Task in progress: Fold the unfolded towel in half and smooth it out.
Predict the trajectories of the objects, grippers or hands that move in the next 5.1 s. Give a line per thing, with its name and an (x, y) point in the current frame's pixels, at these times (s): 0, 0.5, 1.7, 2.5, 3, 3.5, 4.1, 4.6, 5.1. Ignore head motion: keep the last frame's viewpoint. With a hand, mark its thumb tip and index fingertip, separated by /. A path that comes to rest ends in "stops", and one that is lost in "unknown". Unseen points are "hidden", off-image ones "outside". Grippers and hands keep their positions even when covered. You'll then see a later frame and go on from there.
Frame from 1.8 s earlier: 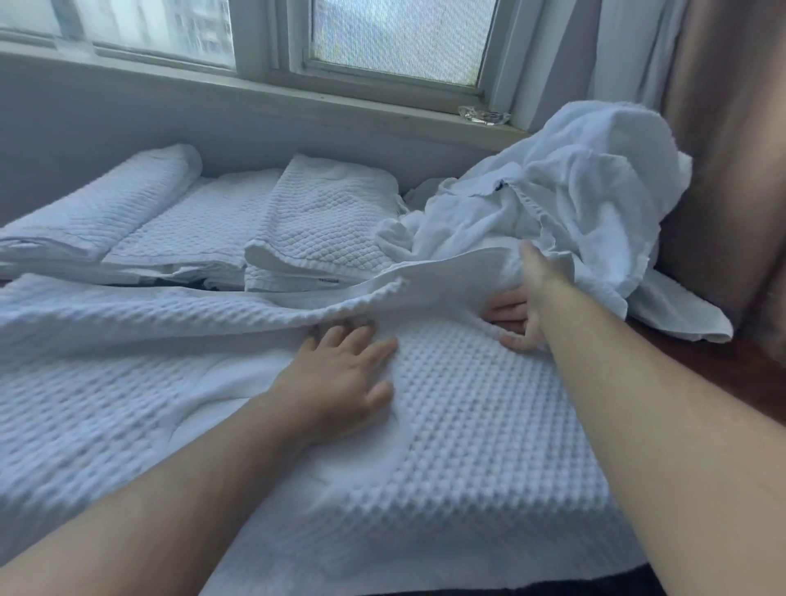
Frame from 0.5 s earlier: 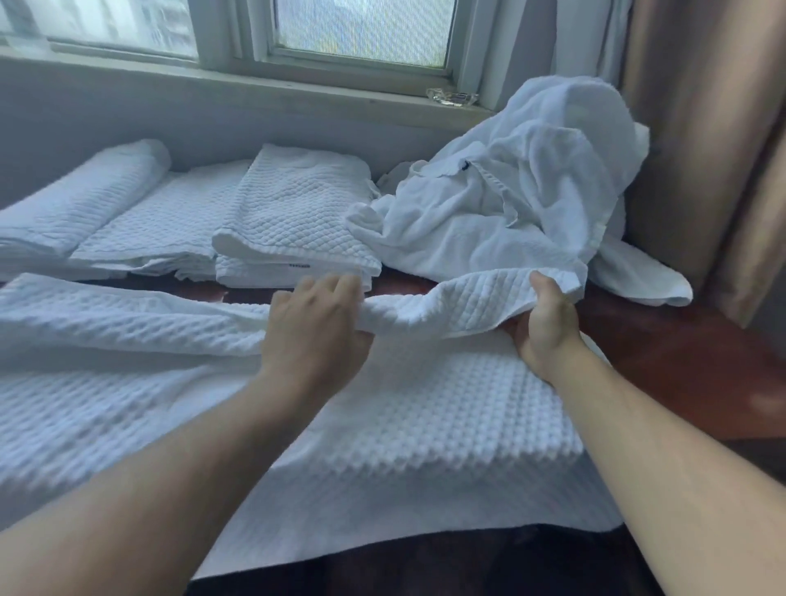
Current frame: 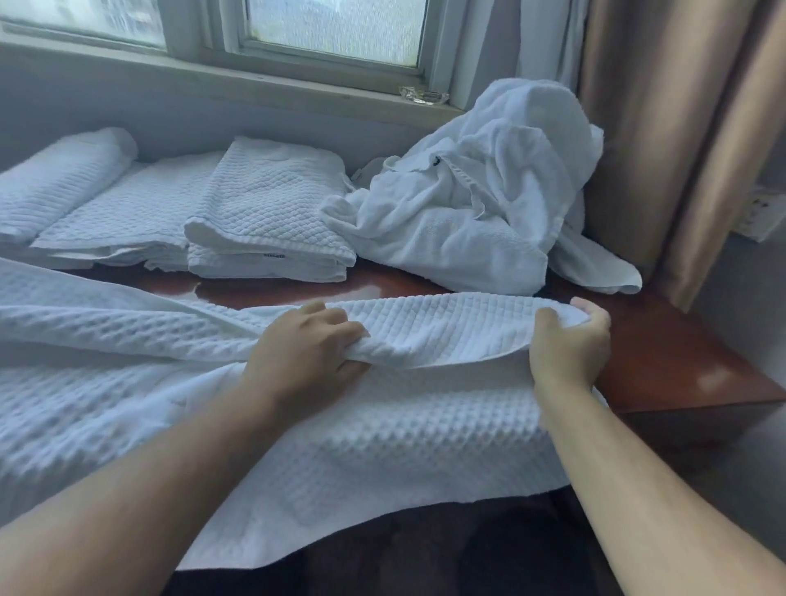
white waffle-textured towel: (289, 424) (288, 433) (296, 375) (178, 384) (217, 365) (188, 370) (163, 372) (124, 386) (102, 445)
left hand: (366, 353)/(354, 354) (370, 375)/(342, 371) outside outside outside outside outside outside outside
right hand: (550, 311)/(573, 298) (542, 337)/(543, 301) (89, 395)/(93, 389) (69, 353)/(68, 333) outside outside outside outside/(19, 393) (105, 411)/(124, 357)

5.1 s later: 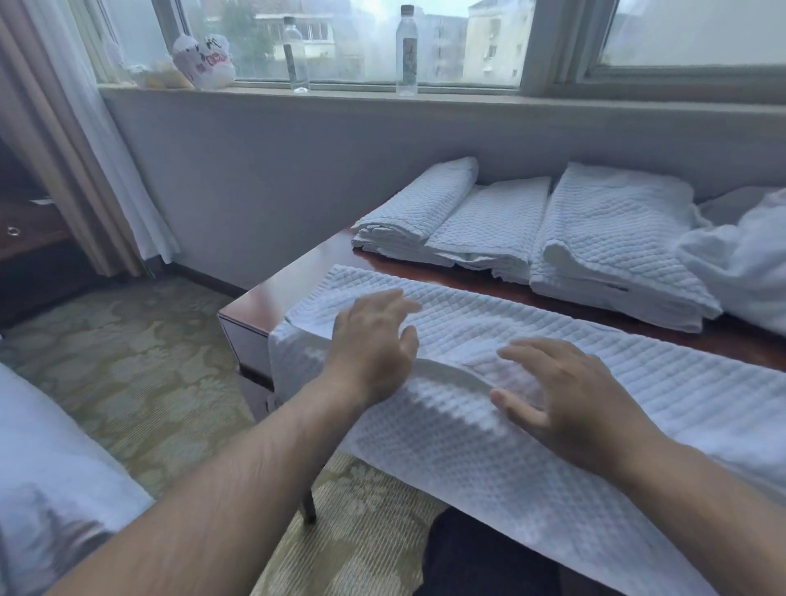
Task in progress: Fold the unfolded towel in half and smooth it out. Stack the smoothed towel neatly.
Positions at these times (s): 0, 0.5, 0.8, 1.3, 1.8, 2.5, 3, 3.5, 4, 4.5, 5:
white waffle-textured towel: (540, 430) (600, 447) (590, 452) (662, 453) (662, 453) (649, 492) (653, 493) (682, 495) (686, 407) (736, 451) (656, 448)
left hand: (412, 321)/(418, 298) (536, 407)/(538, 386) (524, 376)/(511, 374) (634, 394)/(618, 383) (785, 457)/(768, 399) outside outside outside outside outside (757, 411)/(743, 400)
right hand: (493, 392)/(494, 350) (607, 451)/(602, 411) (611, 442)/(612, 429) (769, 403)/(745, 429) outside outside outside outside outside outside outside

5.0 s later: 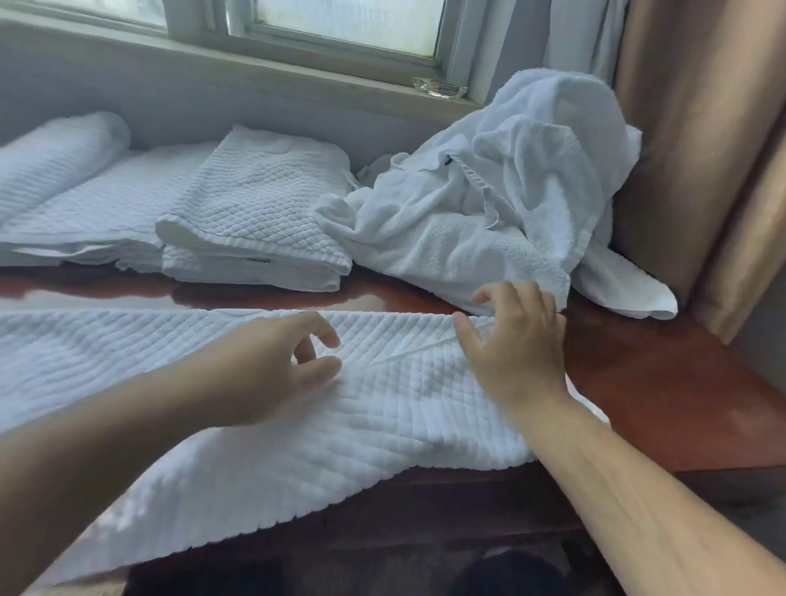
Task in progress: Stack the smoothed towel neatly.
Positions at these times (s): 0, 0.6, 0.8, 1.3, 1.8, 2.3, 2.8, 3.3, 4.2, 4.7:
white waffle-textured towel: (246, 436) (208, 443) (210, 436) (193, 448) (210, 466) (206, 403) (153, 414) (128, 405) (185, 380) (141, 387)
left hand: (342, 360)/(339, 350) (148, 417)/(155, 428) (201, 475)/(195, 494) (243, 555)/(241, 536) (224, 420)/(208, 430) (77, 409)/(1, 419) outside outside outside (11, 344)/(35, 301)
right hand: (456, 317)/(472, 302) (208, 488)/(251, 460) (216, 444)/(282, 457) (234, 410)/(293, 445) (223, 457)/(310, 441) (260, 355)/(305, 363) (59, 371)/(94, 363) outside (4, 298)/(43, 311) (122, 311)/(184, 333)

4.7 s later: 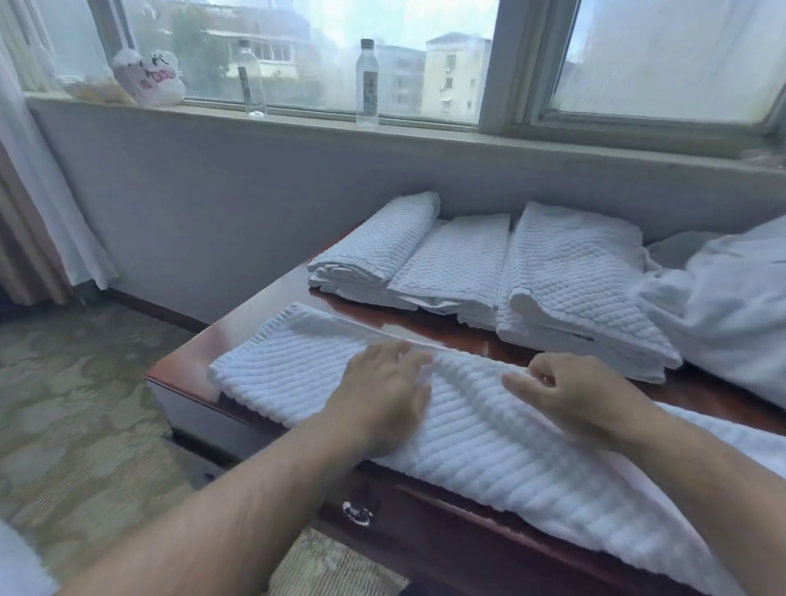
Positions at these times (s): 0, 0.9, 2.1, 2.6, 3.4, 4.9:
white waffle-textured towel: (504, 436) (530, 442) (586, 446) (575, 438) (555, 476) (561, 446)
left hand: (426, 375)/(431, 343) (600, 396)/(592, 366) outside outside (772, 542)/(748, 468) (487, 344)/(511, 403)
right hand: (505, 369)/(544, 399) (696, 435)/(773, 460) outside outside outside (538, 471)/(528, 482)

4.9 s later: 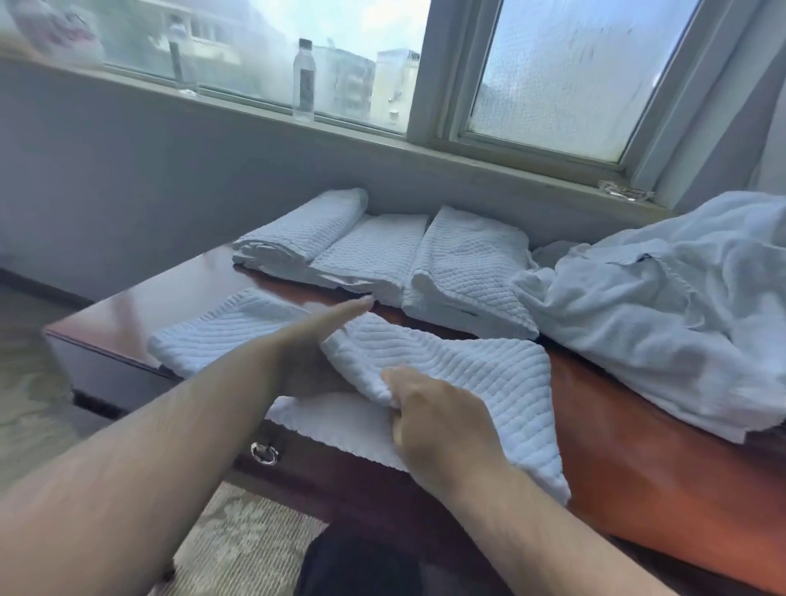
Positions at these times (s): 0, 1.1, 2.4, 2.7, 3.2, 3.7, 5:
white waffle-textured towel: (430, 381) (342, 371) (346, 377) (340, 379) (346, 376) (380, 314) (381, 251)
left hand: (379, 302)/(401, 356) (214, 304)/(214, 308) (297, 330)/(317, 318) (298, 326)/(317, 310) (307, 337)/(319, 313) (335, 335)/(323, 287) (348, 225)/(328, 230)
right hand: (410, 399)/(401, 406) (281, 363)/(309, 373) (402, 361)/(385, 347) (448, 372)/(484, 354) (386, 360)/(387, 373) (411, 310)/(405, 288) (417, 218)/(422, 220)

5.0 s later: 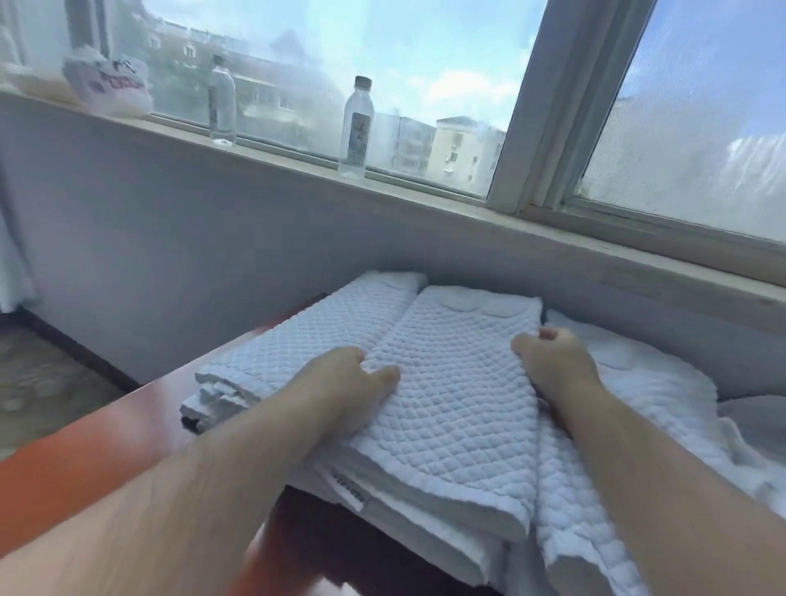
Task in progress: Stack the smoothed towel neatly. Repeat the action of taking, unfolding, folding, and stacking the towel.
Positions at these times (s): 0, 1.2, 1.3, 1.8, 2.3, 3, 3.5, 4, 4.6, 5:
white waffle-textured towel: (448, 393) (459, 380) (456, 381) (455, 373) stops
white towel with embroidered logo: (755, 467) (755, 467) (755, 467) (755, 467) (755, 467) (755, 467) outside outside outside outside
left hand: (397, 359)/(362, 351) (467, 404)/(455, 360) (466, 401)/(454, 360) (443, 505)/(436, 429) outside/(620, 556) outside outside outside outside outside
right hand: (515, 339)/(520, 340) (522, 338)/(505, 331) (523, 346)/(510, 326) (534, 454)/(508, 424) outside outside outside unknown

